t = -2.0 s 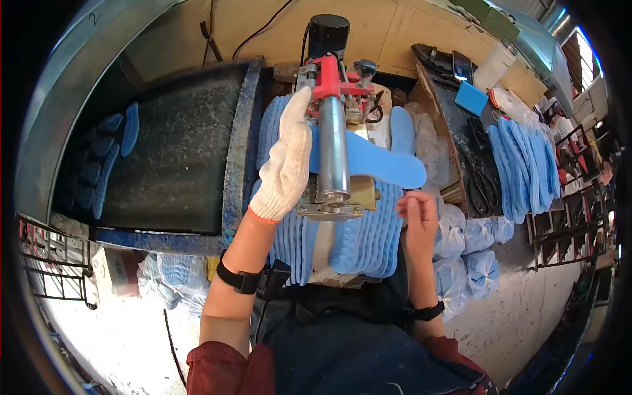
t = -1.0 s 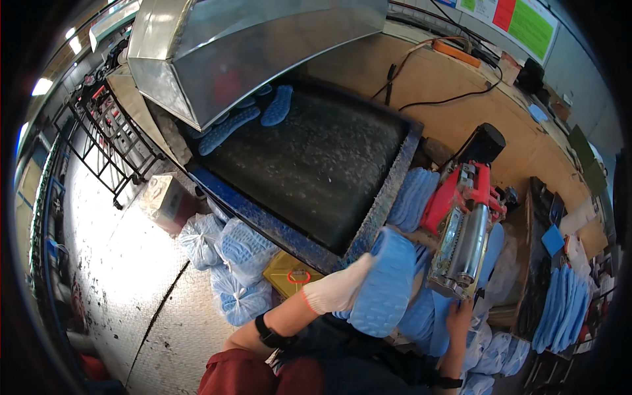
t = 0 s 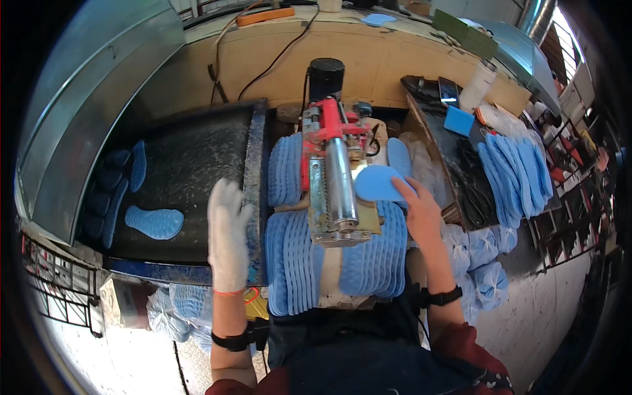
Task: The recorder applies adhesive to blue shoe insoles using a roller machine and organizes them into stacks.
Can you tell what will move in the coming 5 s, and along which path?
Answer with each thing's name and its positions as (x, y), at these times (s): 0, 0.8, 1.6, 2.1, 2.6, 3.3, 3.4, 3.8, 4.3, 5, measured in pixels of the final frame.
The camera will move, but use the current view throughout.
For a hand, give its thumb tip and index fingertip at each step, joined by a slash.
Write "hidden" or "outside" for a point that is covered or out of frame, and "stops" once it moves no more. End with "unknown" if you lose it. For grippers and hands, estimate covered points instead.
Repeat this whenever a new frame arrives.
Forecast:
blue shoe insole: (380, 184) (320, 188) (234, 245) (157, 192) (150, 195) stops
blue shoe insole: hidden hidden hidden hidden hidden (378, 265) (385, 264) (383, 177) (360, 177) (290, 222)
left hand: (216, 203)/(222, 181) (291, 183)/(297, 161) (204, 224)/(230, 212) (148, 173)/(146, 185) (147, 175)/(142, 171) (108, 185)/(107, 183) (101, 209)/(98, 210) (137, 234)/(157, 211) (297, 131)/(300, 113) (268, 195)/(302, 204)
right hand: (413, 199)/(397, 179) (362, 241)/(364, 228) (364, 237)/(363, 225) (368, 237)/(368, 227) (369, 242)/(370, 229) (391, 229)/(391, 216) (400, 225)/(399, 212) (406, 197)/(398, 178) (401, 214)/(400, 204) (330, 252)/(325, 245)

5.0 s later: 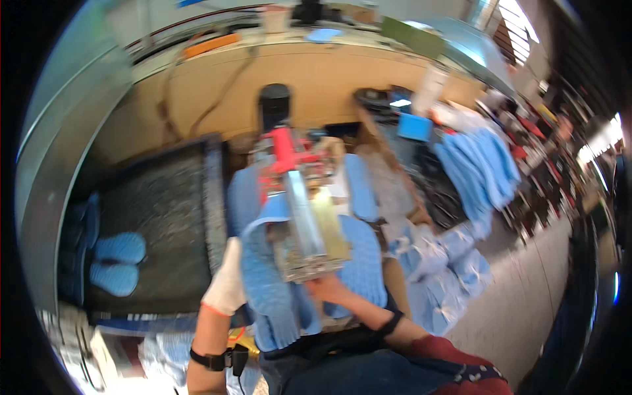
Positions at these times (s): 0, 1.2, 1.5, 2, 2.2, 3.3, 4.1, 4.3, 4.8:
blue shoe insole: (259, 262) (113, 221) stops
blue shoe insole: hidden (392, 246) (352, 199) (321, 203) (321, 205) (196, 233) (113, 195) stops
blue shoe insole: hidden hidden hidden hidden hidden (333, 271) (370, 237) (356, 223) (326, 214)
left hand: (232, 237)/(268, 240) (102, 213)/(99, 200) (164, 244)/(174, 226) (244, 173)/(252, 147) (253, 175)/(256, 148) (153, 223)/(174, 206) (102, 226)/(121, 209) (141, 270)/(164, 248) (249, 201)/(258, 167)
right hand: (305, 280)/(299, 273) (400, 239)/(396, 231) (382, 216)/(369, 200) (349, 220)/(337, 207) (352, 220)/(354, 200) (344, 261)/(340, 246) (359, 254)/(359, 238) (367, 237)/(364, 217) (356, 234)/(356, 214)

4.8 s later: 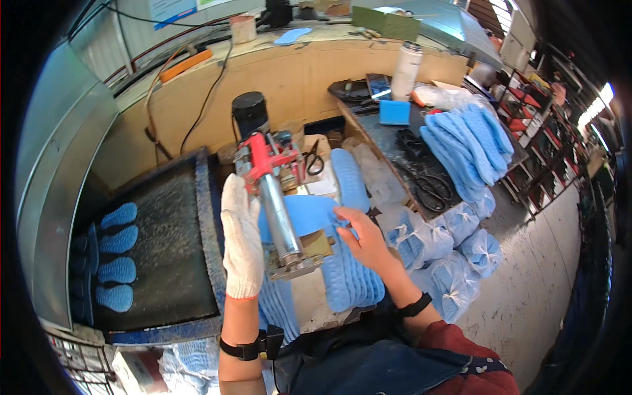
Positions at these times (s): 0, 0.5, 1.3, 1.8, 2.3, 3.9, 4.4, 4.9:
blue shoe insole: (308, 212) (261, 228) (202, 288) (148, 296) stops
blue shoe insole: hidden hidden (318, 272) (310, 284) (353, 267) (267, 231) (272, 288) (161, 249)
left hand: (220, 210)/(232, 177) (234, 225)/(227, 208) (168, 294)/(181, 277) (140, 305)/(138, 303) (230, 298)/(223, 281) (217, 240)/(235, 217) (230, 280)/(258, 267) (141, 246)/(143, 250)
right hand: (341, 229)/(338, 209) (330, 262)/(327, 253) (317, 275)/(317, 270) (313, 275)/(306, 255) (344, 256)/(341, 239) (334, 255)/(336, 238) (354, 235)/(353, 236) (352, 241)/(349, 239)

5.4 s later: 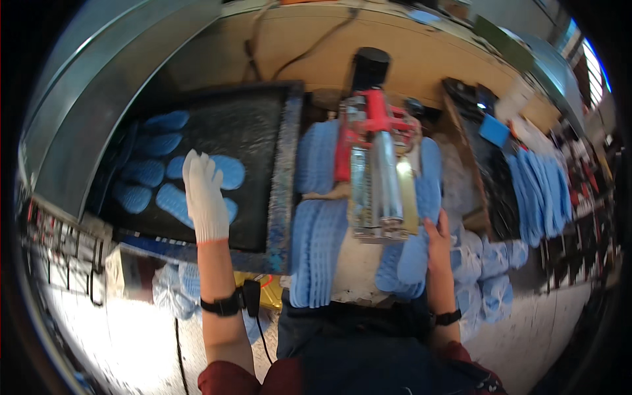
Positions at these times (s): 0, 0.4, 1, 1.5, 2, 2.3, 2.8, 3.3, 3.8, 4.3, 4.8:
blue shoe insole: (423, 227) (425, 184) (393, 189) (342, 198) (315, 242) (232, 143) (215, 142) (204, 142) stops
blue shoe insole: hidden hidden hidden hidden (362, 229) (364, 244) (365, 223) (432, 209) (394, 180) (352, 178) (332, 223)
left hand: (193, 164)/(195, 152) (305, 151)/(302, 127) (337, 141)/(333, 118) (327, 202)/(334, 179) (279, 205)/(313, 203) (203, 134)/(219, 124) (185, 125)/(181, 128) (230, 199)/(236, 180) (332, 138)/(331, 123) (324, 164)/(329, 162) (311, 211)/(340, 214)
right hand: (427, 219)/(430, 206) (446, 204)/(439, 186) (435, 213)/(435, 205) (353, 239)/(353, 227) (369, 239)/(369, 229) (368, 241)/(373, 220) (364, 247)/(367, 225) (439, 224)/(440, 205) (425, 205)/(422, 188) (400, 237)/(414, 215) (402, 234)/(404, 226)

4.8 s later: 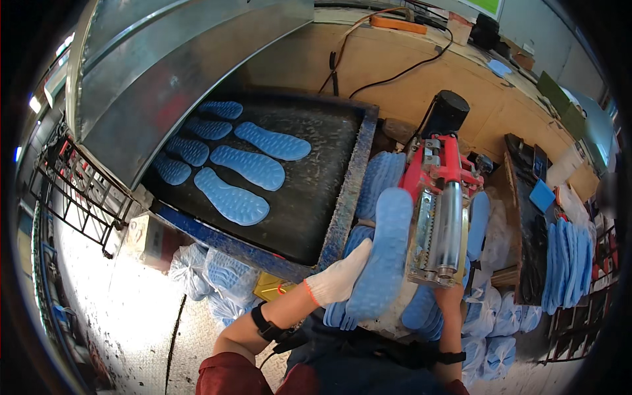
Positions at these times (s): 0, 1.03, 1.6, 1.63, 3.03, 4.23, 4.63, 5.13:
blue shoe insole: (385, 255) (298, 120) stops
left hand: (371, 240)/(394, 248) (337, 151)/(331, 143) (372, 245)/(364, 227) (372, 247)/(364, 227) (394, 268)/(394, 238) stops
right hand: (437, 278)/(441, 270) (429, 283)/(438, 270) (430, 282)/(464, 269) (430, 282)/(465, 268) unknown

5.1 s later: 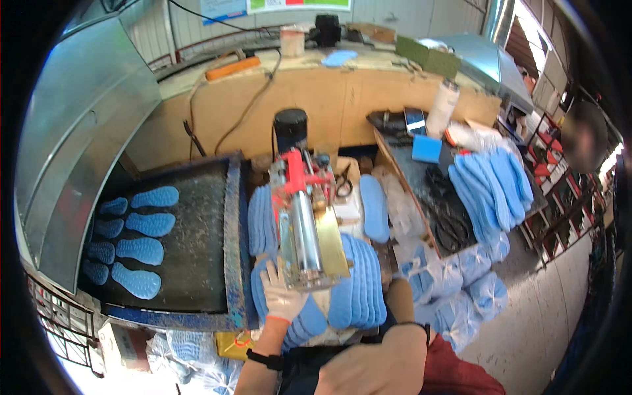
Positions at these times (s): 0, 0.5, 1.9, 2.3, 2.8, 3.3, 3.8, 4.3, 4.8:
blue shoe insole: (341, 291) (341, 291) (341, 296) (365, 231) (326, 236) (283, 242) (277, 296) (195, 270) (186, 275)
blue shoe insole: hidden hidden hidden hidden hidden hidden (344, 298) (376, 259) (339, 224)
right hand: outside outside (342, 270)/(348, 252) (375, 247)/(367, 230) (382, 243)/(377, 239) (320, 284)/(314, 273) (342, 268)/(343, 254) (378, 252)/(377, 237) (365, 238)/(348, 219)

